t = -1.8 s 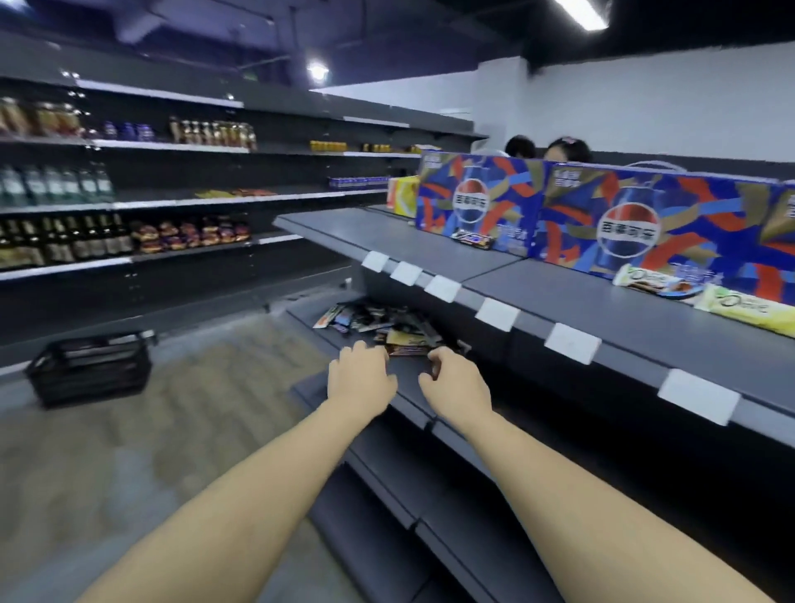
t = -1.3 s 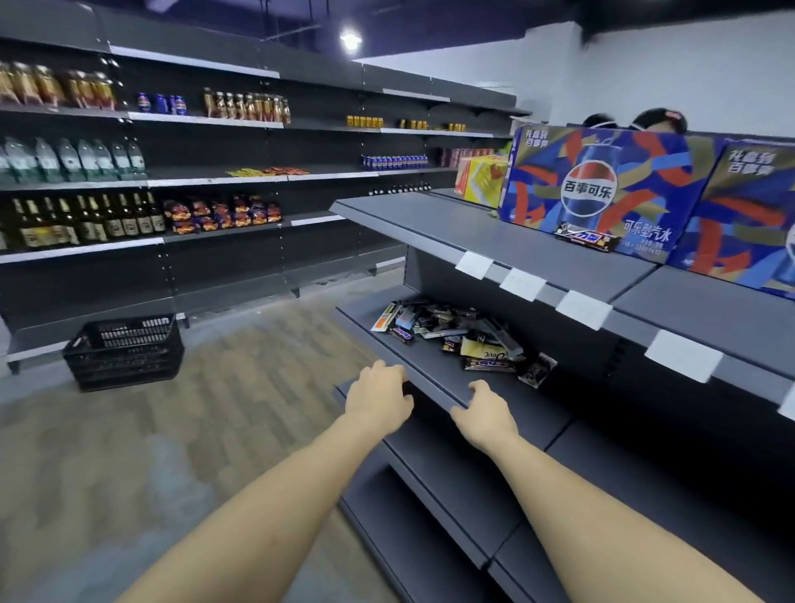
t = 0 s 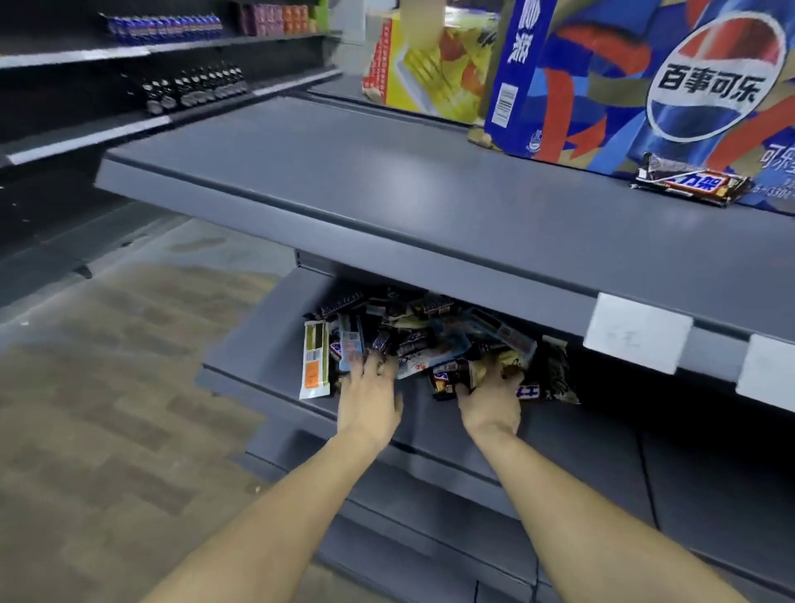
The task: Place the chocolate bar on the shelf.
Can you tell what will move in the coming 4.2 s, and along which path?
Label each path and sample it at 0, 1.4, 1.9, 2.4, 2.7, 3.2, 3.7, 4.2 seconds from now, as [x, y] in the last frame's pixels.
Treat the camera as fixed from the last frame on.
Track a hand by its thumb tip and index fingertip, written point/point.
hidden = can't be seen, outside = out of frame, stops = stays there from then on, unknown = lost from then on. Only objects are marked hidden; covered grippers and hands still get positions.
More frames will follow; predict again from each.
light blue and pink Dove bar: [429, 361] [459, 367] [485, 395] [488, 454] [495, 495] outside outside hidden
yellow Dove bar: [494, 363] [517, 395] [547, 420] [542, 457] [568, 494] outside outside hidden
left hand: [397, 388]/[392, 351] [416, 375]/[442, 347] [464, 416]/[470, 370] [458, 461]/[473, 430] [461, 497]/[482, 461] [579, 588]/[621, 547] outside unknown
right hand: [460, 382]/[490, 360] [519, 425]/[538, 406] [556, 457]/[565, 418] [567, 499]/[566, 451] [597, 544]/[603, 491] outside outside unknown

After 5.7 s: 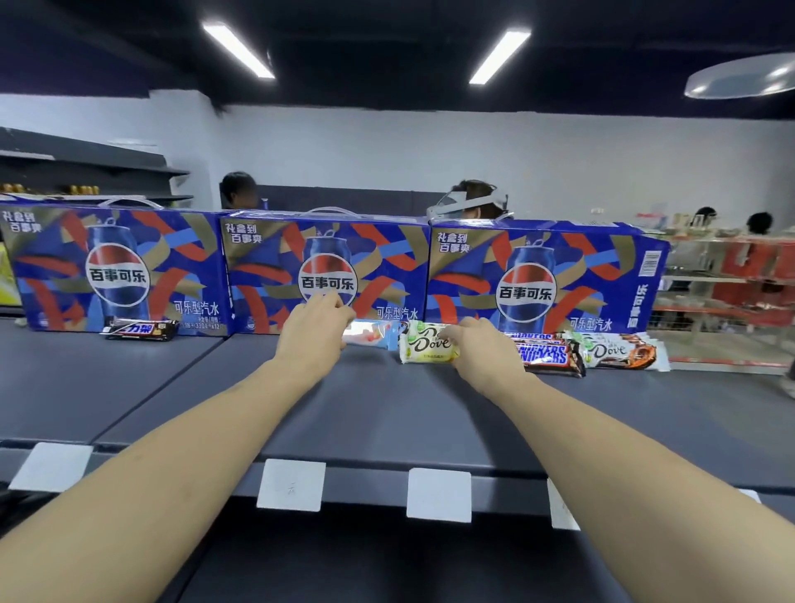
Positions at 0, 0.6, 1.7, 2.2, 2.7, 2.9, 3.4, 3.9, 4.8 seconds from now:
light blue and pink Dove bar: [369, 333] [368, 333] [294, 347] [291, 344] [315, 334] [319, 331] [316, 331] [302, 326] [302, 326]
yellow Dove bar: [430, 342] [434, 337] [448, 339] stops
left hand: [339, 338]/[344, 319] [342, 338]/[350, 315] [264, 356]/[271, 328] [259, 349]/[268, 323] [279, 331]/[292, 317] [286, 329]/[296, 312] [281, 326]/[295, 313] [245, 315]/[258, 307] [232, 403]/[240, 377]
right hand: [462, 354]/[442, 331] [466, 346]/[454, 324] [372, 338]/[368, 330] [365, 343]/[364, 344] [374, 335]/[374, 338] [376, 329]/[377, 333] [369, 327]/[369, 331] [362, 330]/[362, 332] [231, 409]/[250, 373]

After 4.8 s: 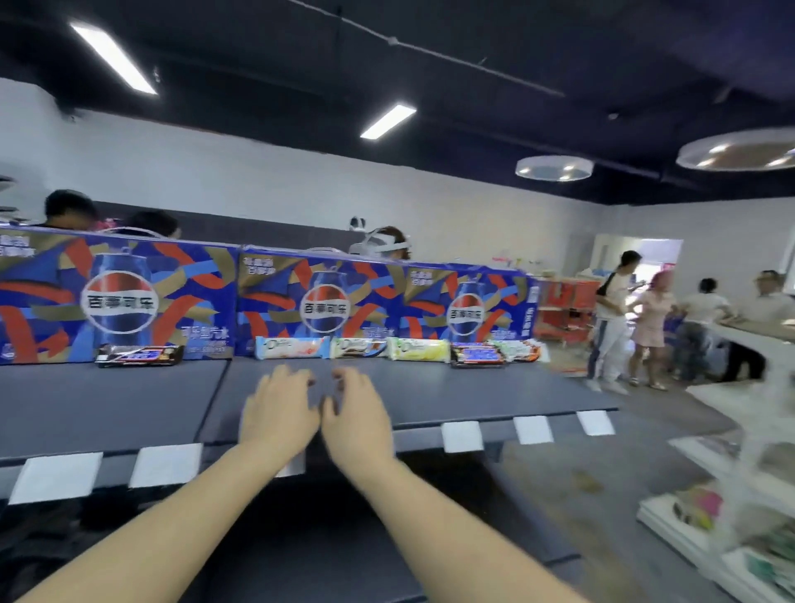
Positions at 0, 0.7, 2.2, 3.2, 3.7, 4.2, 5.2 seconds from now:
large Snickers bar: hidden [77, 589] [77, 589] [75, 592] outside outside outside
left hand: [318, 396]/[312, 378] [348, 557]/[357, 530] outside outside outside outside outside
right hand: [328, 397]/[332, 372] [360, 560]/[371, 509] outside outside outside outside outside

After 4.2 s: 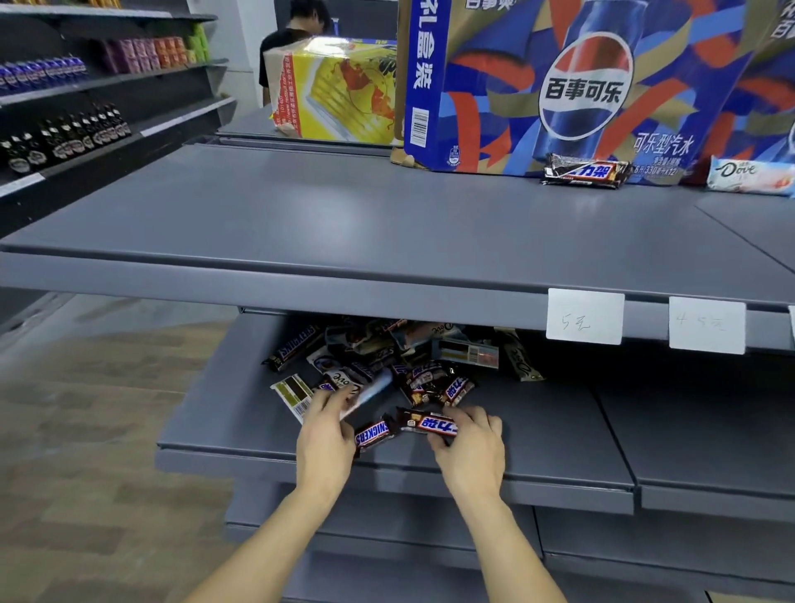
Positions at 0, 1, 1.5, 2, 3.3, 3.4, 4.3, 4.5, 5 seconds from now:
light blue and pink Dove bar: [369, 392] [379, 399] [374, 408] [359, 393] [667, 553] outside outside outside outside
large Snickers bar: [432, 423] [463, 406] [466, 419] [453, 393] [750, 527] outside outside outside outside
left hand: [335, 430]/[353, 389] [360, 423]/[366, 385] [357, 424]/[360, 379] [346, 415]/[345, 367] [598, 533]/[653, 453] [685, 571]/[770, 497] outside outside outside
right hand: [434, 430]/[446, 405] [463, 411]/[464, 402] [468, 432]/[485, 392] [443, 406]/[447, 383] outside outside outside outside outside

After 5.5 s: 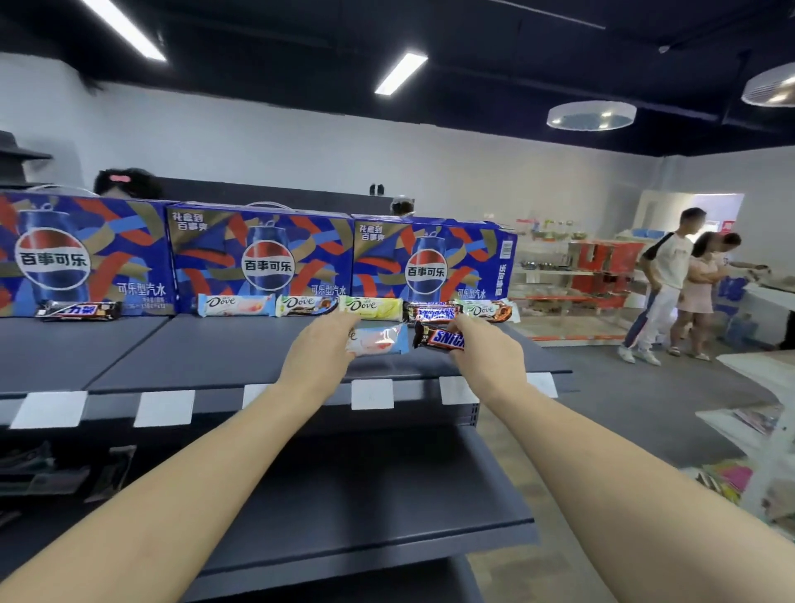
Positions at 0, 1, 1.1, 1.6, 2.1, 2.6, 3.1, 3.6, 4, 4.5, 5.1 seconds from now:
light blue and pink Dove bar: [378, 338] [385, 315] [387, 316] [387, 321] [362, 324] [263, 315] [242, 315] [242, 314] [248, 310] [249, 307] [217, 307]
large Snickers bar: [442, 337] [424, 321] [423, 321] [423, 321] [448, 322] stops
left hand: [350, 350]/[357, 320] [367, 320]/[373, 293] [370, 321]/[375, 293] [370, 325]/[376, 296] [348, 336]/[350, 297] [237, 321]/[250, 300] [216, 319]/[232, 299] [216, 318]/[232, 299] [214, 312]/[238, 296] [217, 310]/[237, 291] [141, 317]/[154, 307]
right hand: [457, 347]/[454, 327] [446, 324]/[434, 313] [445, 323]/[434, 311] [441, 325]/[437, 310] [400, 316]/[391, 308] [331, 307]/[322, 307] [274, 303]/[272, 300] [280, 301]/[279, 297] [284, 302]/[283, 299] [289, 304]/[289, 302] [221, 304]/[215, 299]

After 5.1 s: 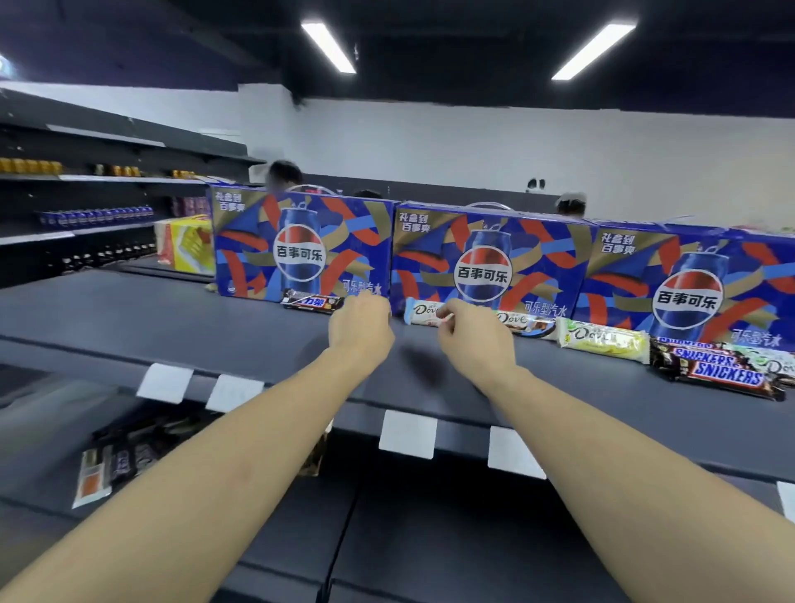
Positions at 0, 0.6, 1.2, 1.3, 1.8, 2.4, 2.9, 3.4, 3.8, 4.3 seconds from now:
small Snickers bar: hidden hidden [132, 507] [132, 507] [132, 507] [155, 500] [146, 504] [194, 513] [238, 542] [230, 476]
small Snickers bar with Chinese lettering: hidden hidden [218, 480] [218, 480] [218, 480] [229, 488] [214, 496] [250, 514] [303, 553] [299, 485]
left hand: [373, 321]/[382, 311] [158, 455]/[157, 440] [6, 571]/[24, 535] [14, 567]/[33, 535] [120, 517]/[129, 498] [140, 509]/[154, 481] [134, 505]/[150, 483] [184, 514]/[195, 492] [227, 547]/[241, 517] [221, 480]/[229, 449]
right hand: [451, 318]/[441, 310] [235, 426]/[248, 417] [158, 531]/[185, 486] [164, 530]/[190, 489] [224, 491]/[229, 456] [223, 498]/[237, 479] [206, 504]/[219, 487] [242, 522]/[258, 502] [293, 561]/[312, 530] [288, 495]/[305, 457]

